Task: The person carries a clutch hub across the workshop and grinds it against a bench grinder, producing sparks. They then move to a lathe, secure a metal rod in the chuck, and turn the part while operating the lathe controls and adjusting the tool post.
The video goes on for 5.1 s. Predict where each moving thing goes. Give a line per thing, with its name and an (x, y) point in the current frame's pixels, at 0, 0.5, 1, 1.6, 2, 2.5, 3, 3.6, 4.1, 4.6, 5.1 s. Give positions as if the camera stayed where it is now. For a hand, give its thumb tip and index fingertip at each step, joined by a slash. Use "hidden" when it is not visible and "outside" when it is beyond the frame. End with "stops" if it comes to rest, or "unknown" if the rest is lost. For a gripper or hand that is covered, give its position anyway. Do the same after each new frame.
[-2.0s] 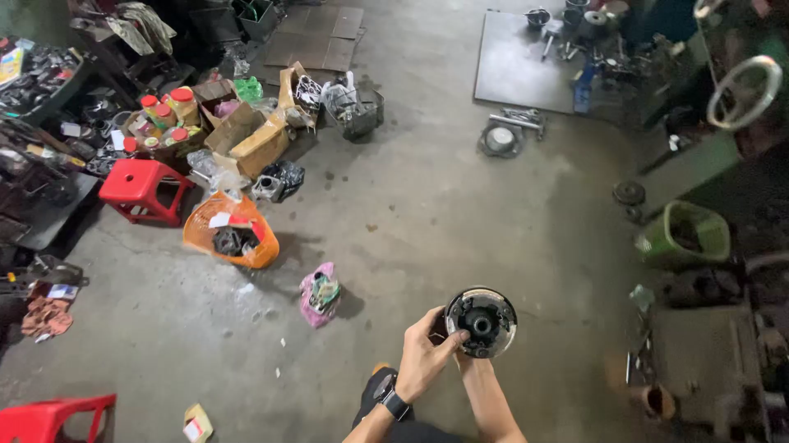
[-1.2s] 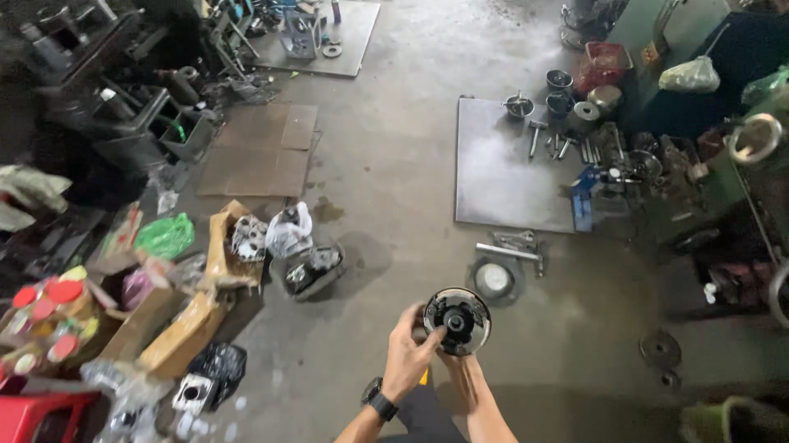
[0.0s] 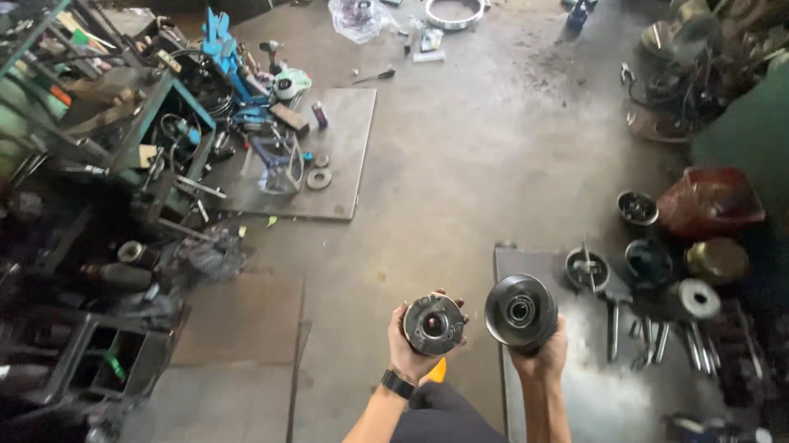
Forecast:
clutch hub with shoes: (434, 325) (469, 119) outside outside outside (628, 22) (606, 36) (649, 39) (656, 52) stops
round steel clutch drum: (520, 310) (535, 157) (604, 52) outside (658, 20) (627, 53) (600, 70) stops
left hand: (405, 303)/(442, 291) (458, 105)/(470, 103) outside outside outside (625, 11)/(630, 22) (609, 26)/(611, 34) (648, 44)/(656, 27) (649, 50)/(651, 49) (649, 53)/(648, 58) (653, 51)/(653, 56)
right hand: (549, 309)/(537, 297) (548, 157)/(539, 149) (615, 50)/(612, 45) (675, 5)/(668, 1) (670, 28)/(662, 25) (627, 51)/(628, 58) (648, 32)/(644, 36) (651, 41)/(648, 44) (661, 53)/(664, 54) stops

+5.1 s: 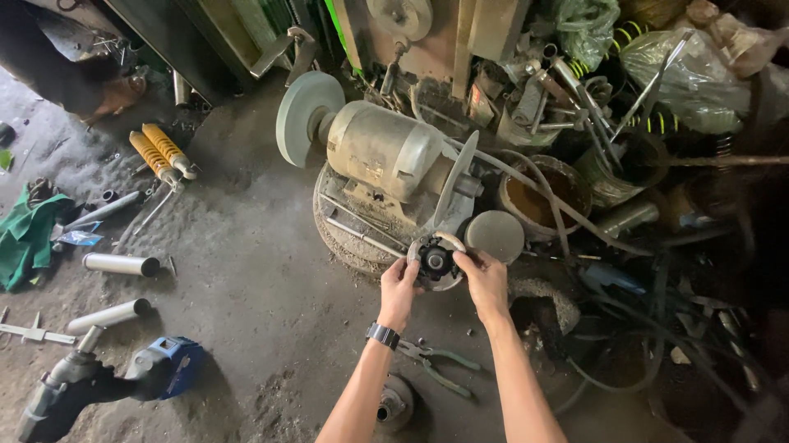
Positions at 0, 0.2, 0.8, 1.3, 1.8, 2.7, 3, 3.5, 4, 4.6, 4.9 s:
clutch hub with shoes: (435, 261) (435, 258) (429, 253) (432, 285) (441, 268) (435, 256) (430, 255) (435, 273) (444, 270) (439, 258) (438, 256)
left hand: (415, 262)/(418, 257) (414, 259)/(417, 253) (408, 253)/(409, 248) (416, 274)/(415, 262) (420, 271)/(420, 262) (416, 257)/(419, 251) (411, 256)/(412, 249) (416, 278)/(412, 261) (421, 271)/(421, 266) (420, 262)/(424, 253) (418, 259)/(422, 251)
right hand: (458, 255)/(456, 252) (457, 252)/(455, 251) (449, 252)/(450, 247) (455, 281)/(452, 260) (455, 268)/(454, 252) (454, 247)/(453, 246) (451, 248)/(450, 242) (465, 269)/(457, 253) (461, 272)/(459, 256) (461, 253)/(461, 246) (457, 251)/(458, 244)

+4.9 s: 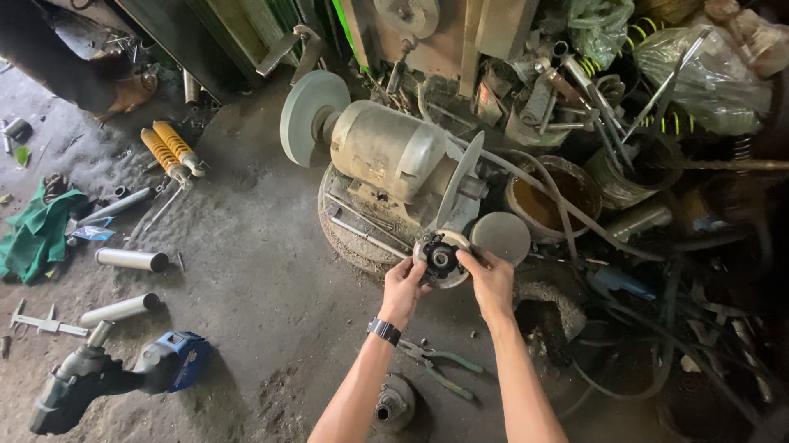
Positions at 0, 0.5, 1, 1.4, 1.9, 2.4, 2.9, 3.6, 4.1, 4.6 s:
clutch hub with shoes: (441, 258) (438, 257) (462, 282) (466, 235) (465, 278) (471, 238) (456, 258) (476, 235) (462, 247) (503, 271)
left hand: (421, 261)/(426, 253) (418, 263)/(423, 255) (442, 284)/(444, 278) (445, 246)/(454, 248) (441, 280)/(448, 273) (457, 246)/(463, 240) (453, 274)/(465, 278) (455, 243)/(463, 242) (456, 263)/(469, 267) (367, 201)/(366, 201)
right hand: (461, 254)/(461, 247) (460, 253)/(459, 246) (480, 266)/(477, 254) (476, 238)/(480, 239) (475, 258)/(470, 252) (473, 251)/(483, 240) (464, 244)/(474, 248) (482, 246)/(489, 240) (464, 235)/(478, 235) (553, 258)/(502, 229)

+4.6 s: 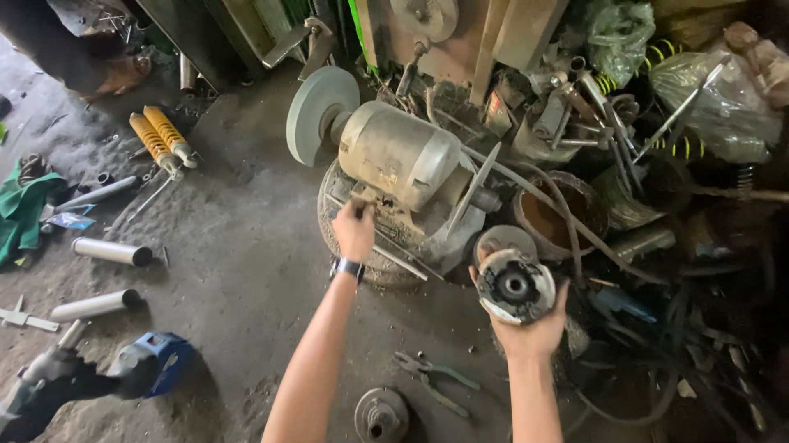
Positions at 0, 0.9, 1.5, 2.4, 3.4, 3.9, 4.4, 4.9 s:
clutch hub with shoes: (515, 287) (678, 299) hidden hidden hidden hidden hidden hidden
round steel clutch drum: (381, 416) (405, 415) hidden hidden hidden hidden hidden hidden
left hand: (372, 205)/(371, 205) (388, 424)/(372, 411) unknown
right hand: (569, 276)/(516, 243) outside/(677, 232) unknown

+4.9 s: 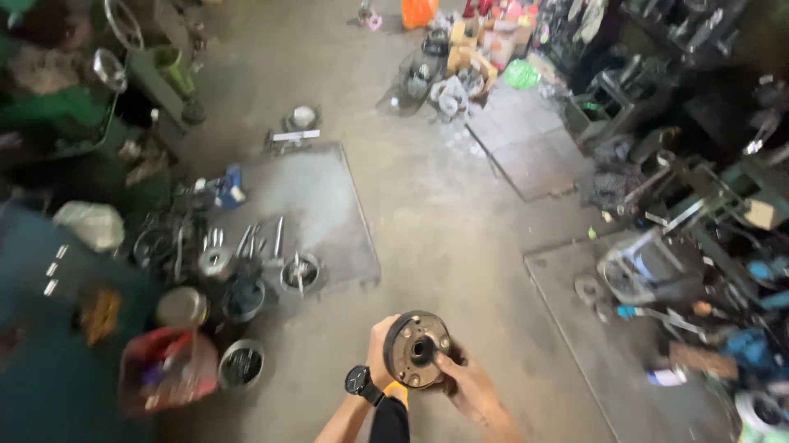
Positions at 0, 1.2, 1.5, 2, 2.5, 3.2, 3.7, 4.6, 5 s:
clutch hub with shoes: (420, 351) (386, 41) (371, 1) outside outside outside (418, 7) (421, 16) outside
round steel clutch drum: (409, 345) (385, 39) outside outside outside outside (418, 7) (421, 16) outside
left hand: (422, 345)/(416, 323) (376, 55)/(378, 57) (361, 9)/(363, 12) outside outside (388, 11)/(388, 12) outside (400, 6)/(402, 6) outside
right hand: (442, 355)/(433, 338) (392, 21)/(393, 19) outside outside outside outside (419, 7)/(424, 5) (422, 13)/(425, 12) outside

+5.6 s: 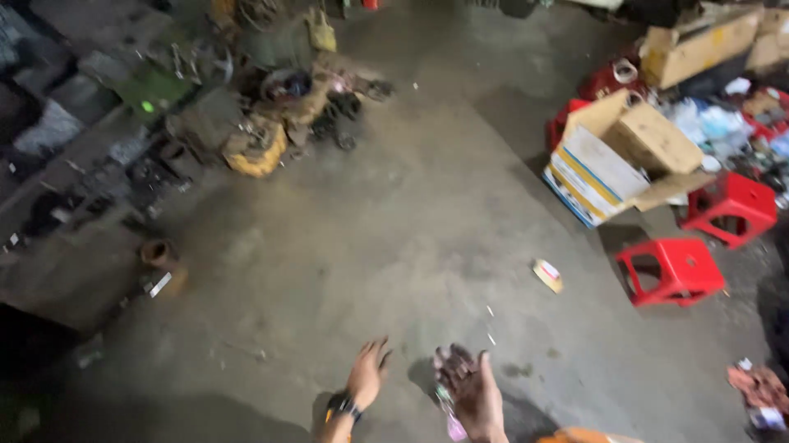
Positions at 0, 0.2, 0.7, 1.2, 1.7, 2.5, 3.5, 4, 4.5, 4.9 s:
left hand: (390, 355)/(387, 341) (341, 327)/(337, 318) (365, 144)/(364, 144) (360, 63)/(360, 69) outside outside outside outside outside outside
right hand: (487, 352)/(454, 346) (414, 284)/(397, 288) (414, 127)/(407, 130) outside/(399, 5) outside outside outside outside outside outside

